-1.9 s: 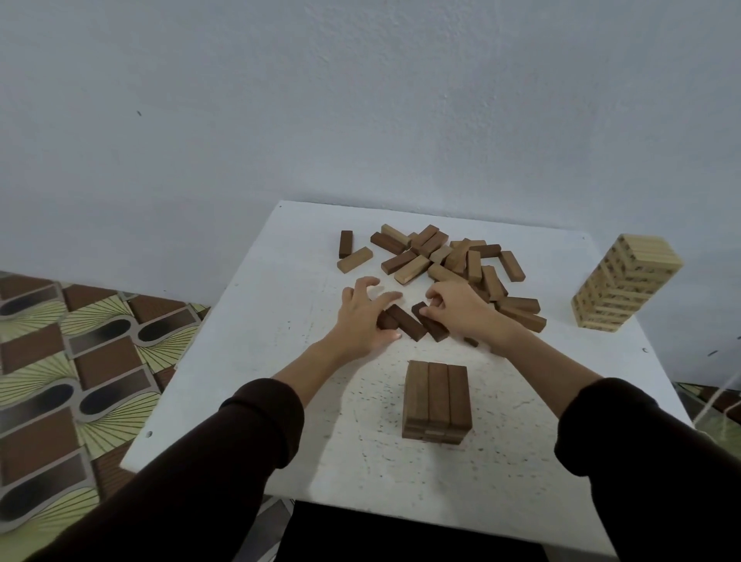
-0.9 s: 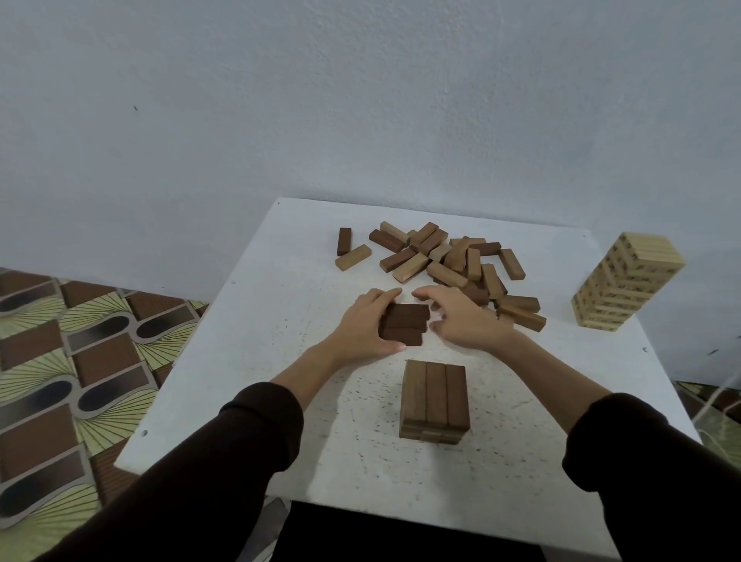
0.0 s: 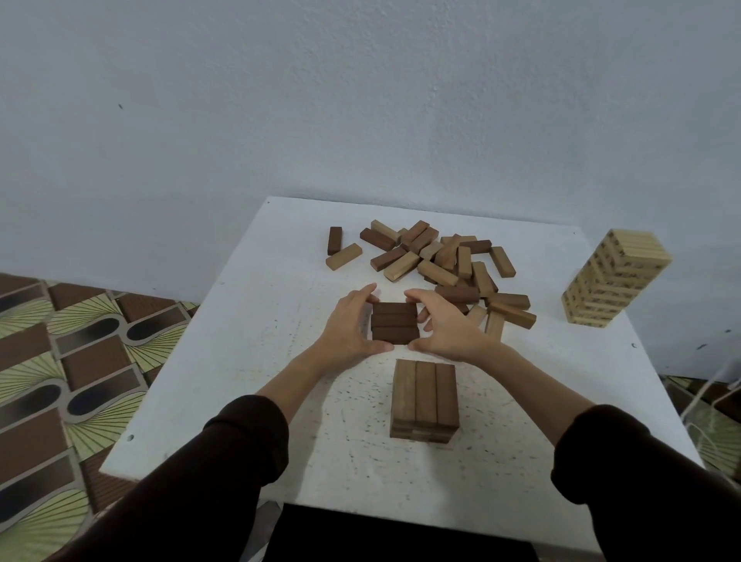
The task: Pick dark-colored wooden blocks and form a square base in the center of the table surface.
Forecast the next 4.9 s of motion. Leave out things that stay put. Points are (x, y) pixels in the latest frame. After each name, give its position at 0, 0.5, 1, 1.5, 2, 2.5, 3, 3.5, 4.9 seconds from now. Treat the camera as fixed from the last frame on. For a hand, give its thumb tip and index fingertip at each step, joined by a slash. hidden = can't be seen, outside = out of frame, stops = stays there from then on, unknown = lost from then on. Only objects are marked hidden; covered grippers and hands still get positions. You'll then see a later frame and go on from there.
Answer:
set of three dark brown wooden blocks: (395, 322) (394, 321) (418, 344) (428, 379) stops
left hand: (398, 344)/(376, 285) (393, 343)/(375, 284) (406, 370)/(395, 289) (424, 416)/(413, 322) (427, 424)/(411, 322) (426, 423)/(410, 323) (436, 430)/(408, 327) (388, 363)/(402, 343) (426, 428)/(396, 324)
right hand: (404, 344)/(403, 289) (403, 342)/(403, 289) (427, 371)/(432, 295) (434, 409)/(438, 326) (430, 427)/(440, 329) (424, 426)/(432, 331) (422, 426)/(432, 331) (475, 374)/(458, 343) (424, 426)/(445, 328)

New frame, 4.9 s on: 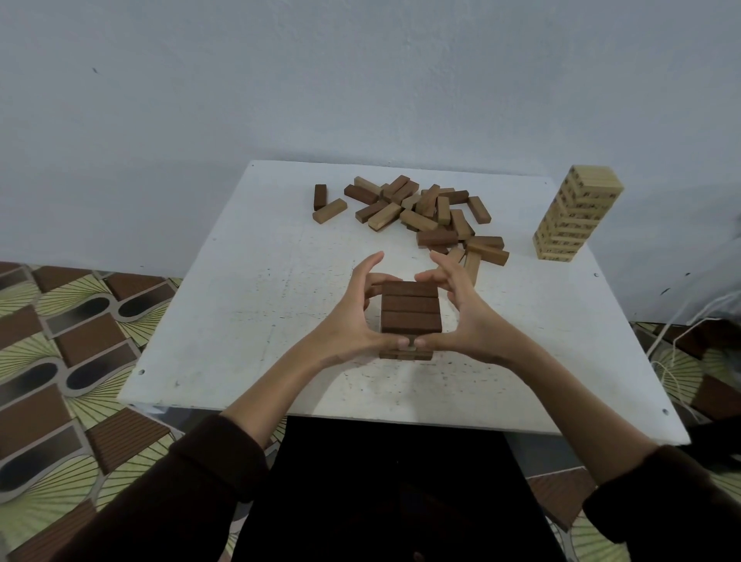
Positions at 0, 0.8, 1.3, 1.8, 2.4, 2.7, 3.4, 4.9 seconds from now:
set of two tan blocks and one dark block: (470, 267) (470, 267) (470, 267) (470, 267) (470, 267) (470, 267) (420, 249) (384, 253)
left hand: (411, 342)/(380, 257) (407, 343)/(380, 259) (365, 272)/(376, 266) (372, 286)/(383, 270) (364, 284)/(379, 272) (346, 261)/(363, 257) (386, 260)/(384, 241) (389, 278)/(378, 246)
right hand: (409, 341)/(425, 258) (408, 343)/(421, 261) (453, 279)/(440, 265) (445, 286)/(430, 271) (453, 280)/(436, 267) (477, 268)/(458, 247) (449, 239)/(433, 232) (384, 278)/(382, 235)

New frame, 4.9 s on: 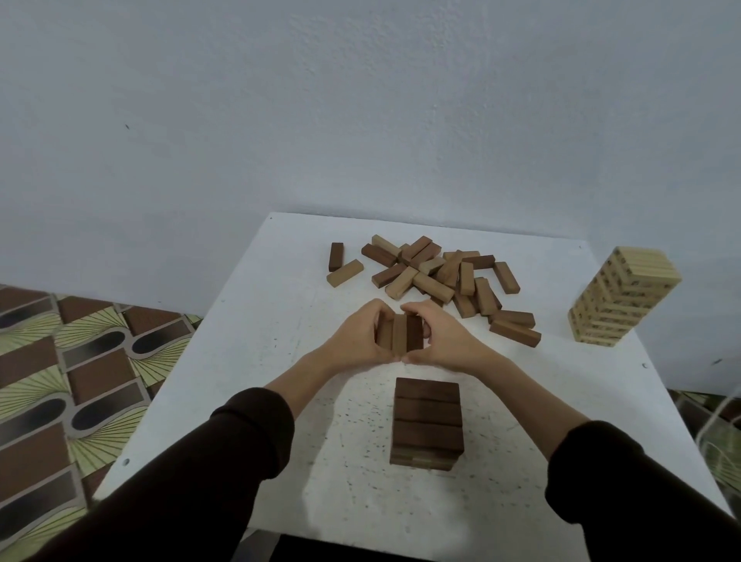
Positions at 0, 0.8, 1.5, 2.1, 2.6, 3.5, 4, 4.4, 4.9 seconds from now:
set of two tan blocks and one dark block: (399, 333) (399, 340) (411, 327) (432, 415) stops
left hand: (404, 358)/(394, 320) (402, 364)/(395, 305) (413, 354)/(403, 277) (435, 436)/(425, 331) (424, 444)/(411, 337) (432, 446)/(414, 337) (447, 464)/(410, 337) unknown
right hand: (399, 358)/(399, 307) (402, 362)/(400, 303) (413, 350)/(415, 277) (430, 436)/(430, 344) (437, 444)/(448, 346) (422, 447)/(435, 345) (419, 454)/(437, 341) (462, 399)/(450, 360) (461, 400)/(435, 370)

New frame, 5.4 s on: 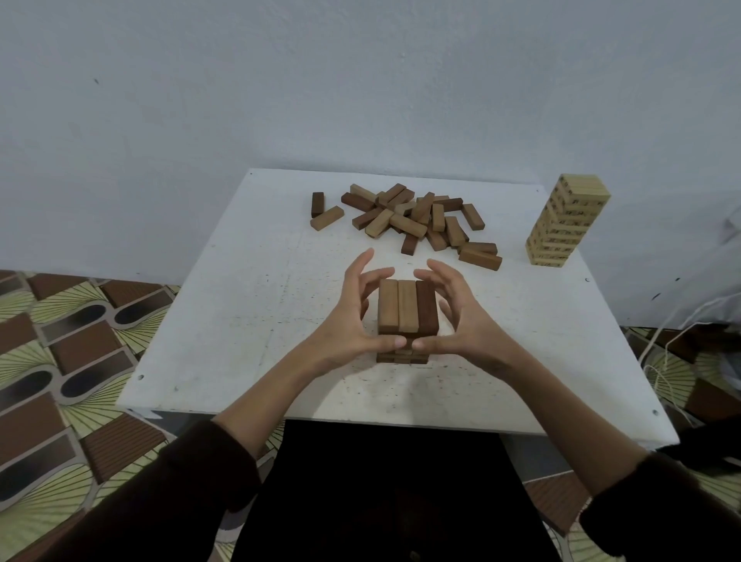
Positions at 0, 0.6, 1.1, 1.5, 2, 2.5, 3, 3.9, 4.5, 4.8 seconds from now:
set of two tan blocks and one brown block: (379, 222) (379, 222) (379, 222) (379, 222) (379, 222) (390, 221) (395, 246) (392, 254) stops
left hand: (412, 341)/(377, 254) (408, 339)/(379, 253) (369, 272)/(382, 266) (370, 285)/(394, 280) (368, 246)/(365, 236) (378, 227)/(375, 222) (379, 266)/(375, 251) (395, 277)/(382, 218) (393, 280)/(378, 223) (389, 278)/(374, 224)
right hand: (403, 341)/(420, 262) (404, 335)/(415, 262) (438, 274)/(421, 263) (449, 286)/(411, 280) (432, 243)/(422, 232) (404, 243)/(394, 238) (410, 244)/(404, 241) (394, 276)/(403, 230) stops

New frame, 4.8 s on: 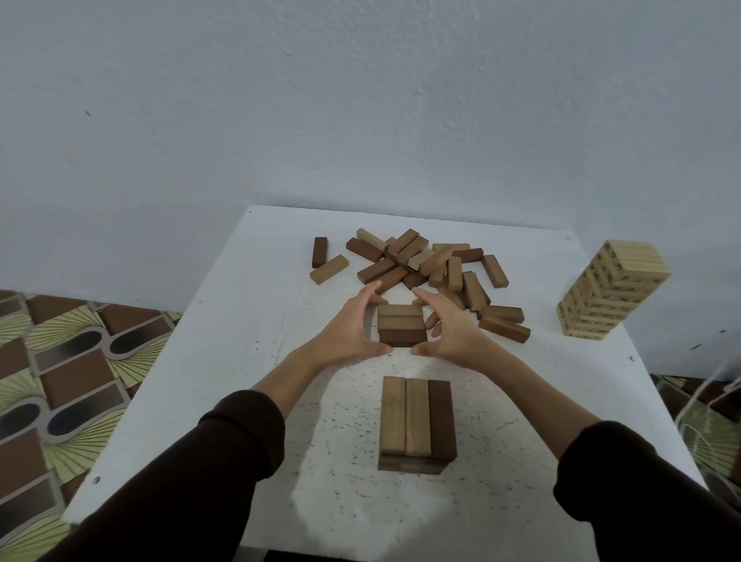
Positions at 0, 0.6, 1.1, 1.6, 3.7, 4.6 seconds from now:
set of two tan blocks and one brown block: (401, 324) (411, 311) (419, 403) (419, 412) (419, 410) (418, 418)
left hand: (396, 349)/(380, 282) (393, 335)/(378, 253) (402, 431)/(387, 324) (409, 457)/(391, 334) (370, 392)/(389, 357) (420, 471)/(387, 337)
right hand: (407, 347)/(410, 286) (418, 334)/(428, 256) (426, 430)/(435, 331) (422, 451)/(434, 338) (462, 391)/(435, 357) (417, 476)/(441, 338)

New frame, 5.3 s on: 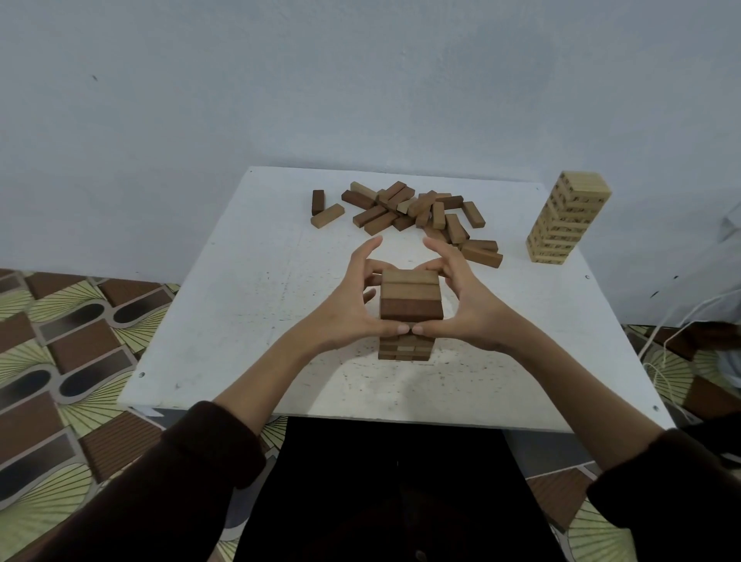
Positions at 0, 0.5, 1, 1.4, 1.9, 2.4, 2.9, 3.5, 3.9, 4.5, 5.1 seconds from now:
set of three medium brown wooden blocks: (374, 219) (374, 219) (374, 219) (374, 219) (374, 219) (381, 217) (385, 237) (384, 248) (385, 249) (404, 217) (414, 279)
left hand: (411, 329)/(384, 240) (413, 290)/(382, 243) (372, 261)/(384, 260) (366, 273)/(387, 267) (366, 259)/(363, 246) (376, 240)/(371, 211) (393, 256)/(382, 244) (385, 272)/(380, 224) (383, 273)/(380, 222) (404, 244)/(400, 170) (416, 307)/(415, 220)
right hand: (411, 329)/(421, 242) (408, 327)/(428, 238) (451, 266)/(425, 257) (450, 274)/(416, 271) (447, 244)/(442, 244) (416, 242)/(402, 244) (395, 261)/(393, 236) (385, 268)/(387, 219) (387, 269)/(386, 222) (406, 243)/(404, 179) (416, 304)/(408, 231)

